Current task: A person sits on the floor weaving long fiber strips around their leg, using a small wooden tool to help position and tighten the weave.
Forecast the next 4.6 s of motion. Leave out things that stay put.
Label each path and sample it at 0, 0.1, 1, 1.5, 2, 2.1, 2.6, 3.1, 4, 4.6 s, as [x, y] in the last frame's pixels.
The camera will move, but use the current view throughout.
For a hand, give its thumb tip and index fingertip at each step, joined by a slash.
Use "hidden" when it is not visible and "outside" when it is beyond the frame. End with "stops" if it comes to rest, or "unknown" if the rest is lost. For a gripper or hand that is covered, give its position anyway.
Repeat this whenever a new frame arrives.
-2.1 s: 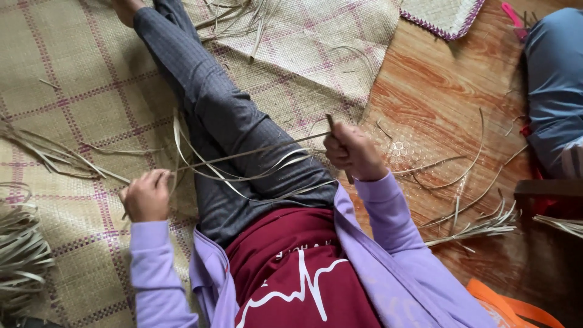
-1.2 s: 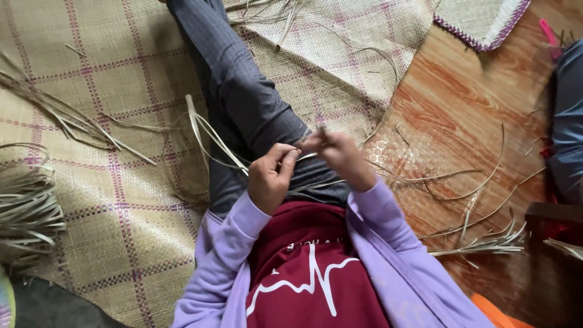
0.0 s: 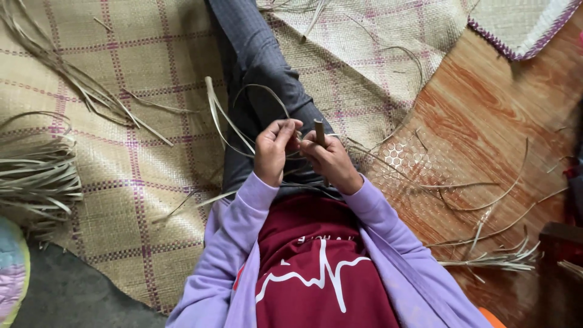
small flat wooden stick tool: [322, 146] [321, 145] [307, 146] [332, 141] [342, 140] [348, 137] [357, 124] [361, 133] [357, 129] [384, 109]
single long fiber strip: [290, 123] [296, 126] [282, 117] [308, 131] [319, 139] [326, 140] [333, 141] [326, 136] [326, 134] [334, 160]
left hand: [291, 123]/[299, 125] [293, 129]/[300, 130] [280, 116]/[282, 114] [304, 118]/[310, 118] [326, 133]/[321, 140] [331, 135]/[325, 142] [337, 142]/[331, 148] [326, 141]/[324, 148] [336, 147]/[331, 153] [335, 166]/[331, 171]
right hand: [305, 142]/[303, 150] [305, 140]/[304, 149] [293, 148]/[293, 159] [314, 132]/[307, 131] [335, 120]/[328, 118] [341, 118]/[335, 115] [353, 105]/[348, 101] [371, 94]/[348, 105] [352, 110]/[348, 107] [386, 89]/[382, 86]

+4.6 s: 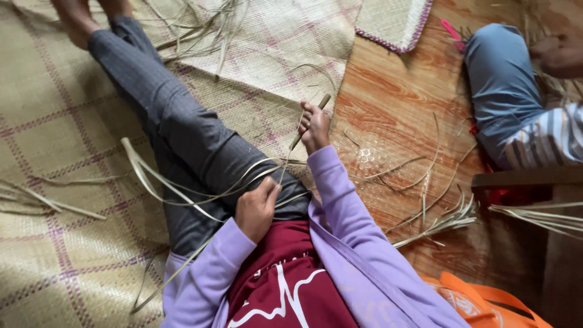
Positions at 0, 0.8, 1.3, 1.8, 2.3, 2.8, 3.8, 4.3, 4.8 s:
small flat wooden stick tool: [310, 122] [272, 153] [252, 171] [248, 180] [252, 210] [270, 220] [289, 151] [298, 127] [311, 115]
single long fiber strip: [279, 182] [244, 156] [238, 160] [226, 153] [216, 162] [212, 169] [268, 149] [273, 153] [282, 167]
left hand: [278, 188]/[276, 194] [248, 161]/[256, 159] [235, 151]/[238, 148] [219, 134]/[221, 132] [188, 115]/[191, 113] [161, 105]/[165, 102] [270, 148]/[270, 157] [280, 162]/[275, 167] [276, 188]/[276, 192]
right hand: [305, 105]/[301, 103] [256, 152]/[257, 162] [243, 178]/[250, 187] [240, 183]/[247, 191] [245, 216]/[255, 217] [260, 226]/[261, 229] [273, 141]/[264, 139] [292, 109]/[285, 108] [309, 96]/[303, 94]

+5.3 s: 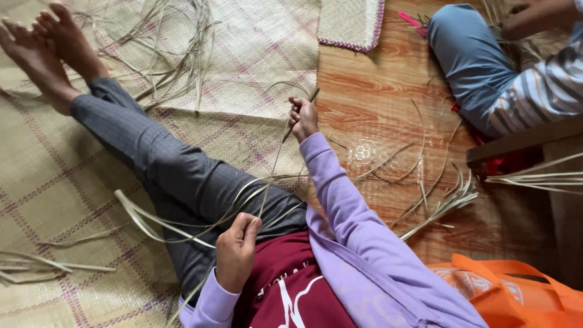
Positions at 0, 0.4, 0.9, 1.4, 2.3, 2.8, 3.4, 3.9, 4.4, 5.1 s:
small flat wooden stick tool: [300, 115] [313, 113] [256, 181] [253, 159] [298, 117] [243, 168] [279, 133] [283, 143] [233, 183] [233, 185]
single long fiber strip: [267, 191] [217, 201] [246, 190] [249, 188] [151, 217] [235, 183] [257, 201] [207, 197] [225, 190] [221, 198]
left hand: [257, 223]/[258, 230] [211, 225]/[219, 227] [250, 198]/[248, 193] [246, 197]/[248, 203] [149, 233]/[155, 230] [241, 187]/[238, 187] [243, 213]/[242, 220] [205, 195]/[211, 193] [227, 190]/[227, 193] [205, 196]/[209, 188]
right hand: [298, 99]/[291, 97] [315, 99]/[304, 98] [239, 177]/[248, 179] [238, 149]/[256, 155] [288, 102]/[293, 116] [223, 168]/[237, 172] [268, 124]/[282, 130] [261, 133]/[263, 143] [234, 178]/[248, 194] [236, 183]/[250, 199]

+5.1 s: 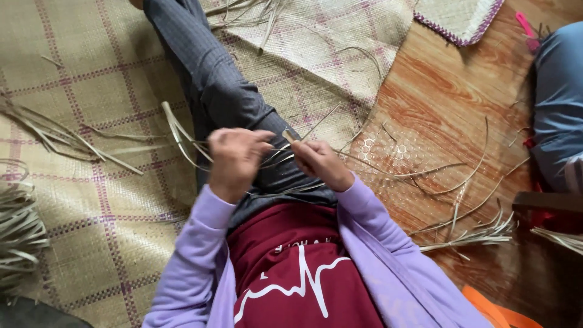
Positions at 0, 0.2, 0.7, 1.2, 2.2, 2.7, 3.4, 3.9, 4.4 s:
small flat wooden stick tool: [293, 143] [289, 142] [289, 152] [303, 168] [306, 120] [359, 164] [389, 97] [317, 159] [351, 117]
single long fiber strip: [278, 150] [284, 153] [279, 145] [286, 137] [300, 124] [271, 109] [252, 145] [301, 147] [310, 168]
left hand: [265, 143]/[271, 136] [287, 151]/[285, 154] [268, 139]/[273, 142] [271, 114]/[270, 120] [297, 131]/[295, 135] [269, 117]/[268, 120] [265, 144]/[264, 147] [306, 159]/[300, 164] [302, 188]/[300, 192]
right hand: [297, 142]/[303, 163] [295, 139]/[297, 164] [291, 154]/[297, 181] [302, 172]/[306, 193] [304, 122]/[299, 135] [340, 165]/[343, 163] [369, 97]/[388, 85] [302, 136]/[313, 151] [348, 88]/[354, 108]

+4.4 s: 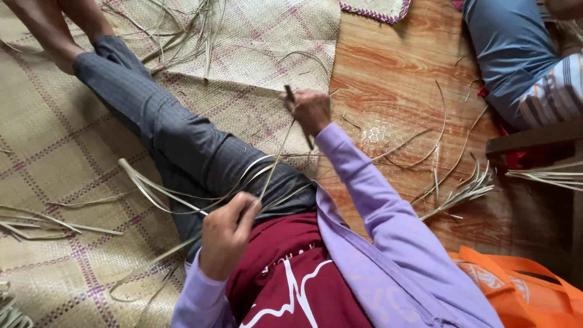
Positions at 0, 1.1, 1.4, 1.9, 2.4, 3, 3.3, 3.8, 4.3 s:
small flat wooden stick tool: [299, 117] [270, 162] [286, 129] [322, 98] [284, 156] [292, 134] [316, 106] [315, 118] [248, 163]
single long fiber strip: [269, 180] [257, 168] [270, 171] [240, 220] [263, 166] [277, 177] [277, 177] [248, 169] [247, 170]
left hand: [257, 207]/[257, 211] [265, 174]/[260, 181] [266, 190]/[268, 196] [222, 252]/[229, 256] [256, 172]/[257, 172] [275, 194]/[275, 201] [258, 221]/[261, 227] [240, 180]/[248, 180] [246, 171]/[248, 175]
right hand: [285, 91]/[298, 107] [250, 147]/[268, 159] [269, 109]/[285, 121] [316, 73]/[322, 95] [276, 156]/[272, 165] [276, 112]/[291, 123] [305, 81]/[317, 100] [304, 108]/[302, 108] [248, 162]/[259, 177]

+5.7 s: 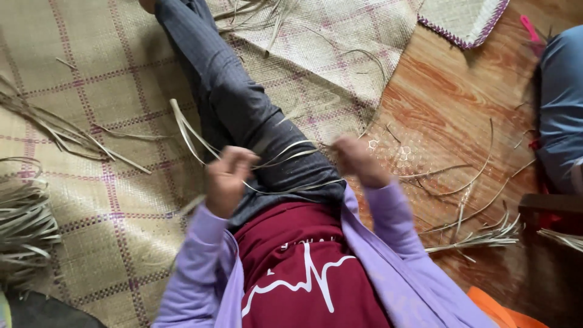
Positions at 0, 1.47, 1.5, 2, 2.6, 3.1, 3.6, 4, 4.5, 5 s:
small flat wooden stick tool: [344, 153] [451, 155] [434, 158] [462, 131] [348, 174] [402, 129] [348, 160] [292, 166] [282, 146] [364, 103]
bunch of fiber strips joined at one end: [214, 157] [214, 157] [214, 157] [225, 175] [248, 156] [275, 141] [280, 127] [320, 120] [319, 129] [277, 160]
left hand: [246, 157]/[251, 157] [175, 160]/[178, 154] [201, 169]/[205, 162] [266, 185]/[275, 183] [302, 177]/[304, 174] [206, 163]/[200, 163] [253, 166]/[252, 161] [278, 177]/[276, 180] [278, 176]/[269, 185] [176, 219]/[182, 227]
right hand: [337, 138]/[334, 143] [456, 138]/[455, 133] [435, 152]/[429, 137] [456, 114]/[450, 115] [334, 179]/[332, 170] [389, 126]/[390, 126] [340, 162]/[341, 161] [273, 165]/[292, 160] [275, 131]/[291, 142] [356, 76]/[365, 98]

